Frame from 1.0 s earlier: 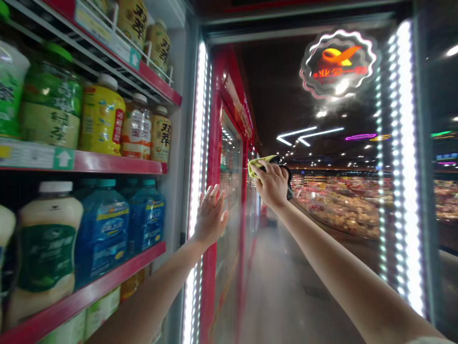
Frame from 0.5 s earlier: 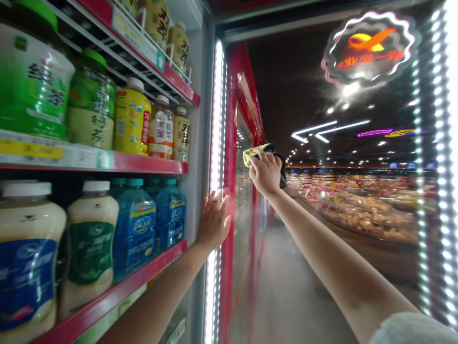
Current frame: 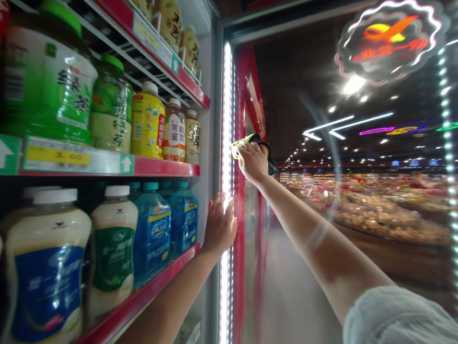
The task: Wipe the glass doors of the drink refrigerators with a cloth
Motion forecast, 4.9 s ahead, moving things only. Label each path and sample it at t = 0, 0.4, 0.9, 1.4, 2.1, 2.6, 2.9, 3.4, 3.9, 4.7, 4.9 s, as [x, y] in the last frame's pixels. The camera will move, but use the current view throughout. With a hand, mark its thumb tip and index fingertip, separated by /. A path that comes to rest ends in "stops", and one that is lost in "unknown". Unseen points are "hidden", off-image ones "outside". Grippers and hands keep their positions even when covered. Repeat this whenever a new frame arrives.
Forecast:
yellow and black cloth: [253, 150] [252, 177] [291, 159] [327, 171] [368, 196] [406, 188] [449, 208] outside outside [440, 205] [382, 205]
left hand: [231, 216]/[235, 199] [226, 213]/[227, 194] [245, 207]/[246, 188] [267, 210]/[268, 189] [308, 218]/[316, 192] [345, 223]/[363, 199] [369, 230]/[389, 204] [386, 235]/[406, 210] [389, 237]/[407, 212] [341, 241]/[357, 218] [336, 244]/[349, 221]
right hand: [241, 157]/[235, 150] [242, 188]/[235, 184] [276, 174]/[266, 159] [305, 184]/[296, 166] [349, 208]/[335, 189] [389, 198]/[375, 180] [423, 211]/[421, 189] [445, 220]/[425, 200] [440, 234]/[430, 213] [423, 211]/[419, 192] [366, 219]/[369, 198]

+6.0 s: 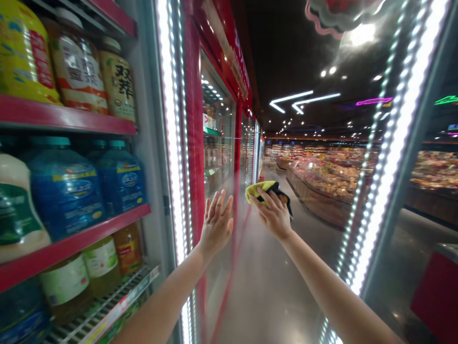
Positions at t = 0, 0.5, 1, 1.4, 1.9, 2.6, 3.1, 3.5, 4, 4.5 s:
yellow and black cloth: [268, 195] [244, 193] [220, 192] [204, 185] [190, 211] [212, 186] [246, 198] [270, 203] [342, 217] [402, 229]
left hand: [228, 217]/[233, 196] [206, 220]/[206, 198] [183, 223]/[184, 203] [171, 229]/[174, 207] [153, 224]/[150, 204] [173, 222]/[177, 204] [197, 225]/[201, 205] [225, 225]/[223, 205] [271, 231]/[271, 210] [303, 249]/[312, 228]
right hand: [256, 207]/[247, 197] [234, 204]/[223, 192] [208, 202]/[196, 193] [191, 196]/[182, 190] [184, 226]/[165, 218] [198, 204]/[191, 195] [230, 214]/[222, 198] [252, 218]/[245, 201] [317, 233]/[315, 214] [372, 240]/[378, 221]

